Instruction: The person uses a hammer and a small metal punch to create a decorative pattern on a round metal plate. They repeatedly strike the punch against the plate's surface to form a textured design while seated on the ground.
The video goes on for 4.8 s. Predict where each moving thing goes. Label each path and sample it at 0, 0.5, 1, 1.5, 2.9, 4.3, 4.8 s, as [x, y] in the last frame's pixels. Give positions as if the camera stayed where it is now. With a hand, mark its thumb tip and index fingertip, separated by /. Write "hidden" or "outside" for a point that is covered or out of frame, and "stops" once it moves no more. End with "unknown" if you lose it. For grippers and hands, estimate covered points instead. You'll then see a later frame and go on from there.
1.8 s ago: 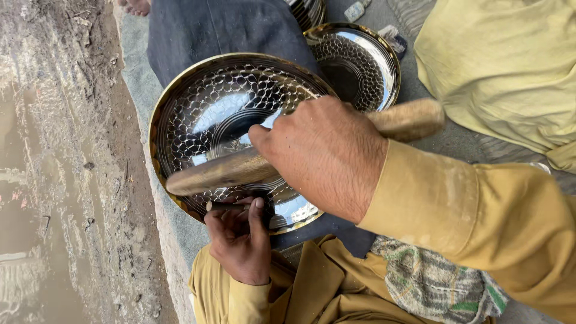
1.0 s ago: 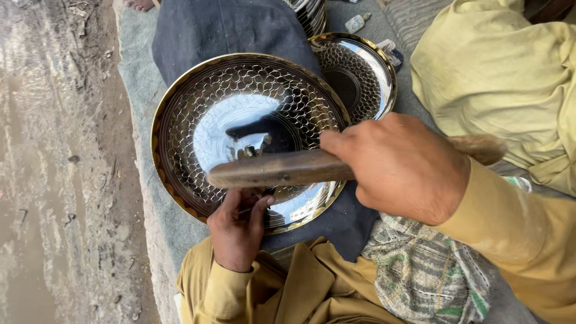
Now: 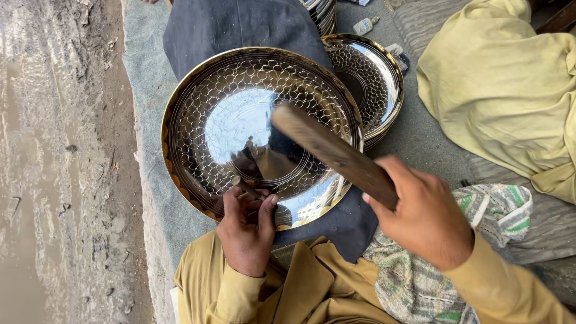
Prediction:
wooden stick mallet: [364, 176] [365, 147] [393, 205] [388, 220] [383, 204] [375, 150] [385, 206]
small metal punch: [248, 188] [259, 187] [305, 193] [311, 199] [305, 186] [261, 193] [303, 189]
left hand: [272, 197]/[250, 190] [274, 200]/[255, 182] [295, 207]/[309, 182] [296, 215]/[318, 194] [295, 202]/[308, 179] [280, 194]/[269, 176] [300, 204]/[311, 178]
right hand: [367, 196]/[373, 173] [370, 155]/[341, 138] [383, 230]/[397, 218] [378, 236]/[391, 224] [383, 223]/[389, 207] [384, 162]/[349, 140] [389, 229]/[387, 204]

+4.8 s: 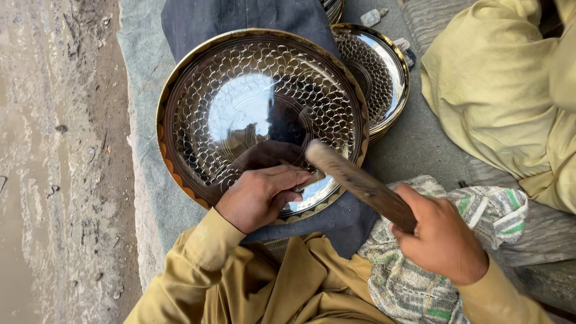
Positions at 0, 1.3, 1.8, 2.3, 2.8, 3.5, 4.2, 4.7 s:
wooden stick mallet: [387, 202] [367, 140] [346, 116] [394, 169] [403, 211] [388, 168] [379, 133] [367, 121]
small metal punch: [306, 182] [263, 168] [253, 172] [278, 167] [319, 179] [297, 164] [248, 180] [246, 172]
left hand: [302, 197]/[315, 171] [276, 182]/[267, 166] [279, 177]/[260, 176] [291, 184]/[283, 160] [305, 197]/[329, 174] [287, 181]/[294, 157] [272, 178]/[257, 184] [272, 173]/[260, 172]
right hand: [390, 225]/[390, 200] [387, 154]/[365, 129] [355, 118]/[334, 94] [412, 185]/[388, 152] [392, 226]/[408, 207] [406, 184]/[403, 167] [335, 144]/[330, 126] [349, 126]/[330, 106]

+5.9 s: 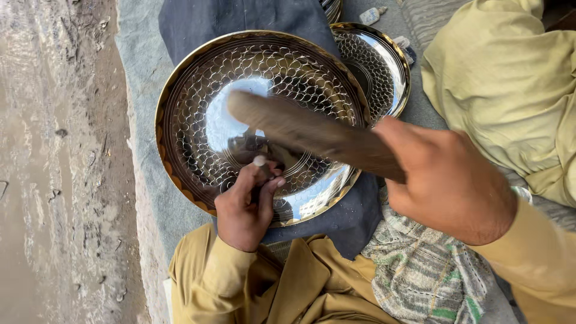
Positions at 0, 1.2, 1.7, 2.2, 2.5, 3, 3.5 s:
wooden stick mallet: [369, 153] [304, 117] [350, 170] [370, 296] [388, 285] [418, 255] [400, 181]
small metal punch: [265, 169] [229, 184] [200, 204] hidden hidden hidden hidden
left hand: [273, 179]/[264, 158] [261, 180]/[239, 177] [231, 198]/[207, 185] [239, 265]/[247, 273] [220, 264]/[226, 267] [205, 267]/[206, 265] [198, 257]/[194, 250]
right hand: [384, 174]/[379, 143] [247, 148]/[262, 110] [360, 182]/[343, 154] [411, 299]/[414, 302] [417, 290]/[406, 282] [406, 279]/[411, 257] [372, 201]/[381, 190]

